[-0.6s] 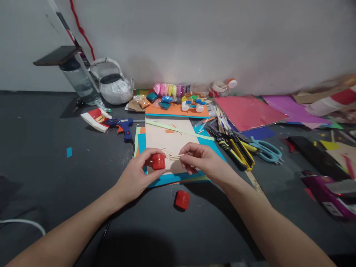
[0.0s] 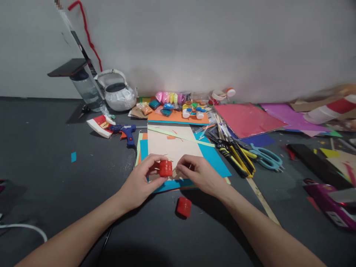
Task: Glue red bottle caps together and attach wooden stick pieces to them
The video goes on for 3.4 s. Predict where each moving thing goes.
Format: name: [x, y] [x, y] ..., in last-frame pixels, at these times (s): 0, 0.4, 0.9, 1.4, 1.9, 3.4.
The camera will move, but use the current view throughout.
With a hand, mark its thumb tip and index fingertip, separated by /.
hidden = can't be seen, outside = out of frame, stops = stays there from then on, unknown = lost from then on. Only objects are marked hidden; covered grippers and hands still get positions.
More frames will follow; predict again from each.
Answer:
red joined bottle caps: [166, 168] [167, 170] [168, 176] [154, 156] [146, 174] [127, 157]
bundle of short wooden sticks: [179, 175] [175, 174] [171, 173] [167, 172] [165, 163] [135, 147]
left hand: [167, 176]/[168, 162] [170, 168]/[172, 162] [169, 167]/[172, 161] [156, 155]/[155, 150] [163, 162]/[160, 159] [139, 148]/[139, 151]
right hand: [178, 166]/[178, 172] [166, 181]/[161, 160] [170, 165]/[158, 157] [171, 176]/[175, 172] [172, 166]/[172, 171] [127, 135]/[131, 130]

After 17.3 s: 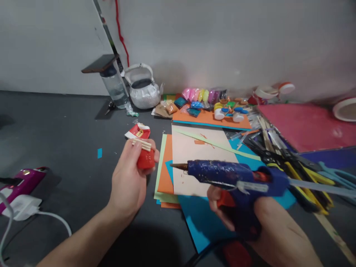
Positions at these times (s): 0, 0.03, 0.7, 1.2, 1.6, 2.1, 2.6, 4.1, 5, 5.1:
red joined bottle caps: [146, 159] [141, 155] [122, 142] [157, 178] [172, 191] [193, 197] [198, 198] [195, 195] stops
bundle of short wooden sticks: [142, 144] [136, 140] [115, 129] [167, 168] [203, 178] [231, 207] [226, 201] [221, 198] stops
blue hot glue gun: [234, 178] [234, 178] [162, 138] [159, 139] stops
left hand: [141, 137]/[147, 148] [136, 134]/[141, 144] [114, 125]/[121, 131] [166, 158]/[171, 166] [182, 190]/[184, 177] [201, 211]/[197, 185] [201, 208]/[205, 184] [197, 205]/[201, 183] stops

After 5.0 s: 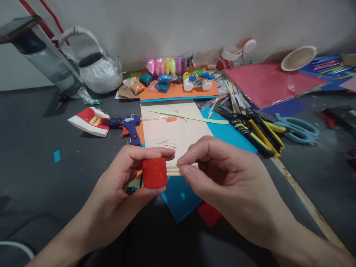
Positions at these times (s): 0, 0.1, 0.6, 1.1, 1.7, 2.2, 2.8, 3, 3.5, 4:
red joined bottle caps: [155, 173] [155, 173] [155, 171] [150, 162] [154, 159] [154, 159] [154, 159] [151, 152] [160, 152] [161, 154]
bundle of short wooden sticks: [179, 170] [179, 170] [178, 168] [171, 154] [168, 156] [168, 155] [168, 156] [169, 149] [152, 140] [154, 148]
left hand: [159, 184]/[161, 159] [159, 183]/[160, 158] [159, 182]/[159, 157] [153, 168]/[155, 150] [157, 164]/[159, 153] [157, 164]/[159, 155] [157, 163]/[159, 152] [155, 159]/[153, 145] [160, 160]/[158, 143] [163, 164]/[161, 145]
right hand: [184, 163]/[182, 172] [184, 164]/[182, 173] [180, 162]/[179, 166] [173, 151]/[181, 169] [170, 152]/[178, 166] [170, 153]/[178, 166] [170, 150]/[178, 165] [181, 131]/[180, 150] [161, 165]/[164, 147] [165, 162]/[161, 148]

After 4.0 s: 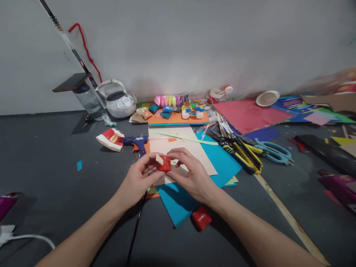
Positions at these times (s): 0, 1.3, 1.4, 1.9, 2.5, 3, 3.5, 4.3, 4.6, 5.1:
bundle of short wooden sticks: [160, 159] [168, 168] [170, 169] [174, 169] [174, 169] [171, 165] [172, 167] [174, 168] [174, 169] [169, 167]
left hand: [165, 171]/[164, 158] [162, 163]/[165, 158] [162, 163]/[164, 159] [164, 165]/[164, 160] [164, 166]/[163, 160] [162, 162]/[164, 158] [163, 164]/[164, 159] [165, 167]/[163, 161] [165, 167]/[162, 162] [162, 163]/[166, 159]
right hand: [166, 170]/[164, 159] [162, 179]/[168, 160] [165, 175]/[173, 166] [173, 167]/[176, 177] [172, 167]/[176, 178] [169, 170]/[175, 168] [170, 172]/[176, 171] [172, 166]/[177, 179] [172, 166]/[177, 178] [164, 180]/[164, 160]

